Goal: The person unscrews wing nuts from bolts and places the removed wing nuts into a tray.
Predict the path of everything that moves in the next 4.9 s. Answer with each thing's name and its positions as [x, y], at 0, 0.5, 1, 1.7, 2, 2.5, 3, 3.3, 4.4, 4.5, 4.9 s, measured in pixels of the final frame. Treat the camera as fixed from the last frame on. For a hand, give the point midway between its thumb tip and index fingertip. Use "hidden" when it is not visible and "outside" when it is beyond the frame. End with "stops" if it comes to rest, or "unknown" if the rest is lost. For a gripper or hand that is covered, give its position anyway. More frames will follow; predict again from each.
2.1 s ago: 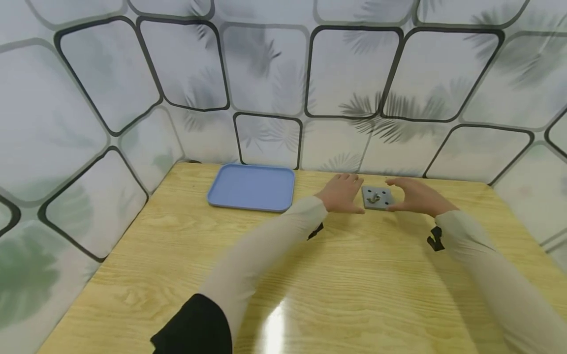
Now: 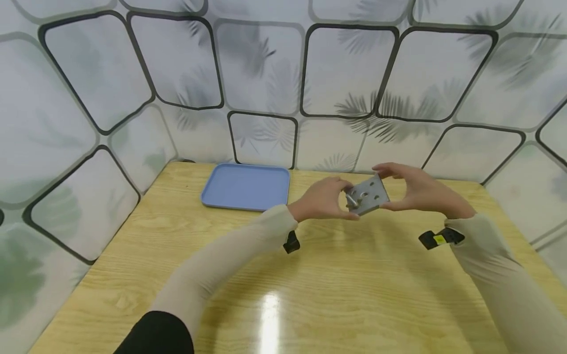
gray square plate with holes and a bolt: [368, 195] [360, 191] [355, 190] [355, 196] [359, 200] [357, 204] [354, 203] [352, 206] [348, 209] [347, 210] [352, 208]
metal wing nut: [355, 203] [347, 207] [344, 208] [344, 214] [346, 216] [345, 220] [343, 221] [342, 222] [338, 225] [337, 227] [342, 227]
left hand: [356, 202] [353, 202] [350, 201] [351, 206] [341, 211] [343, 218] [340, 220] [339, 223] [336, 222] [335, 220] [341, 226]
right hand: [375, 188] [360, 180] [352, 186] [352, 193] [354, 196] [352, 198] [349, 200] [347, 204] [344, 208] [343, 209] [348, 204]

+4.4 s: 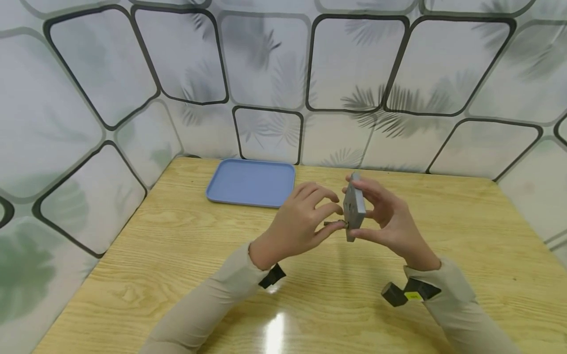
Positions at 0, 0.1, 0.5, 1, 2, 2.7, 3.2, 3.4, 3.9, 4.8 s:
left hand: [341, 219] [340, 217] [347, 223] [345, 226] [344, 227] [342, 218] [340, 230] [338, 229] [338, 221] [338, 231]

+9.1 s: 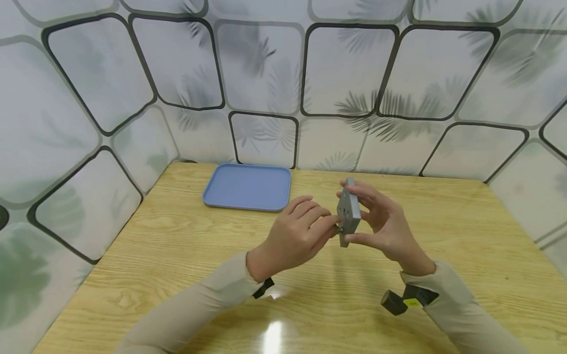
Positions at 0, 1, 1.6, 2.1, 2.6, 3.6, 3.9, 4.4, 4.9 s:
left hand: [336, 223] [334, 227] [333, 225] [337, 230] [332, 223] [331, 225] [332, 226] [336, 230] [337, 236]

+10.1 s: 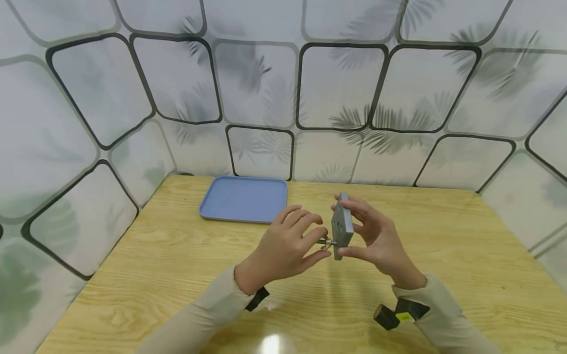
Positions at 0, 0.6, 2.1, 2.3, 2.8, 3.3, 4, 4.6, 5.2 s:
gray square plate with holes and a bolt: [342, 226] [350, 232] [354, 227] [353, 227] [356, 226] [357, 227] [360, 229] [361, 231] [359, 234]
metal wing nut: [327, 244] [334, 250] [337, 245] [336, 244] [337, 243] [341, 245] stops
left hand: [325, 242] [332, 250] [336, 246] [334, 241] [331, 238] [337, 242] [337, 246] stops
right hand: [337, 225] [345, 231] [349, 226] [349, 226] [351, 225] [353, 226] stops

